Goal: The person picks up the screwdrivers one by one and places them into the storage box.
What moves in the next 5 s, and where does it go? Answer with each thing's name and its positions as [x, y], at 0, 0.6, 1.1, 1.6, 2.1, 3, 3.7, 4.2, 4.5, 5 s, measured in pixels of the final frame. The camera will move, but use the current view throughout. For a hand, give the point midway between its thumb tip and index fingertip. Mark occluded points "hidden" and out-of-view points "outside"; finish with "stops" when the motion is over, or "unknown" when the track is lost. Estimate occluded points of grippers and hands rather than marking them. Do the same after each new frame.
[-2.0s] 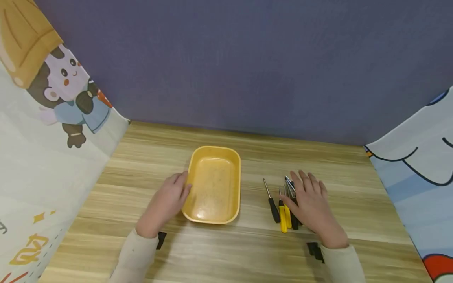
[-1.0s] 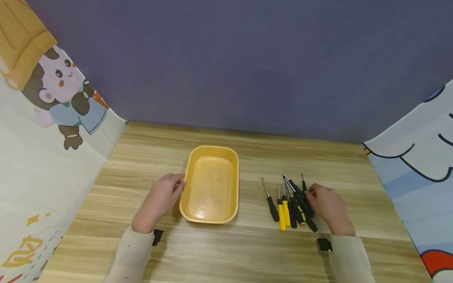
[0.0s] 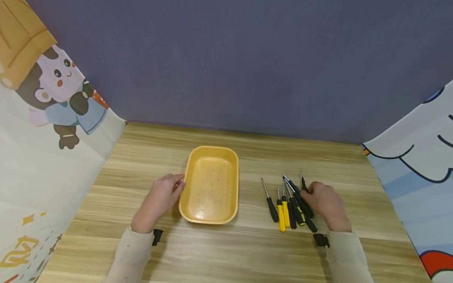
small black precision screwdriver: [304, 184] [268, 172] [222, 163] [199, 172] [196, 176] [195, 185] stops
slim black-handled screwdriver: [270, 204] [270, 204] [270, 204] [270, 204] [270, 204] [270, 204] [270, 204] [270, 204] [264, 215] [264, 213]
right hand: [308, 197] [274, 185] [228, 175] [200, 183] [197, 188] [213, 181] [267, 201] [272, 210] [271, 213] [271, 214]

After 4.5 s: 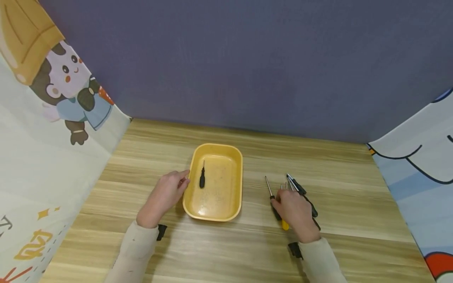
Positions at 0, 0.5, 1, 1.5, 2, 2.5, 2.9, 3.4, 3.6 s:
slim black-handled screwdriver: [274, 204] [273, 203] [271, 199] [266, 194] [254, 185] [229, 175] [211, 180] [208, 186] [205, 184]
right hand: [277, 205] [277, 206] [277, 204] [273, 198] [262, 186] [232, 176] [211, 176] [209, 180] unknown

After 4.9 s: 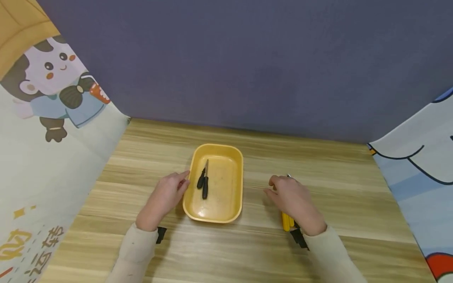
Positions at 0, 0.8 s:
thick black-handled screwdriver: [302, 200] [296, 192]
right hand: [271, 191] [302, 192]

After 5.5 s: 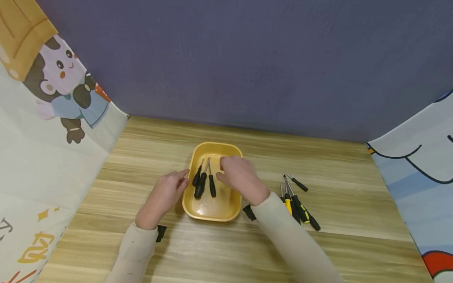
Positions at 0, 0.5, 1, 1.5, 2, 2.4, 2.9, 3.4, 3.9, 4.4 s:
yellow-handled screwdriver: [287, 201] [287, 201] [287, 201] [287, 201] [282, 211] [279, 210] [275, 207] [256, 185] [221, 168] [209, 181]
right hand: [223, 175] [247, 183] [280, 197] [291, 209] [285, 214] [282, 214] [279, 209] [262, 186] [225, 170] [207, 177]

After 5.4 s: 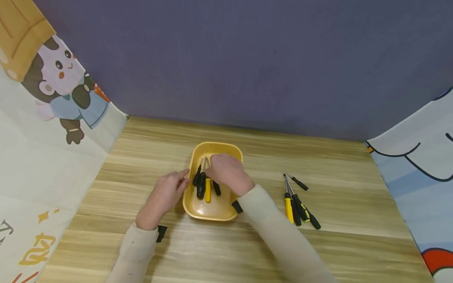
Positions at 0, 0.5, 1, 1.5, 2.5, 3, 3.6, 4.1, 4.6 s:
black screwdriver with yellow accents: [300, 208] [300, 208] [300, 208] [300, 208] [300, 208] [299, 207] [289, 193] [253, 175] [216, 179]
right hand: [213, 175] [234, 179] [278, 188] [301, 196] [301, 203] [302, 204] [293, 193] [258, 173] [218, 173]

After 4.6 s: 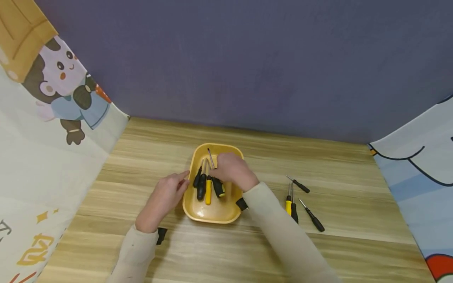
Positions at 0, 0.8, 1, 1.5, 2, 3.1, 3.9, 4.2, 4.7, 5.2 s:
medium black-handled screwdriver: [294, 212] [294, 212] [294, 212] [294, 212] [294, 212] [295, 216] [294, 215] [293, 210] [271, 195] [230, 174]
right hand: [218, 175] [217, 177] [223, 178] [248, 182] [281, 192] [299, 214] [300, 215] [298, 211] [276, 194] [234, 174]

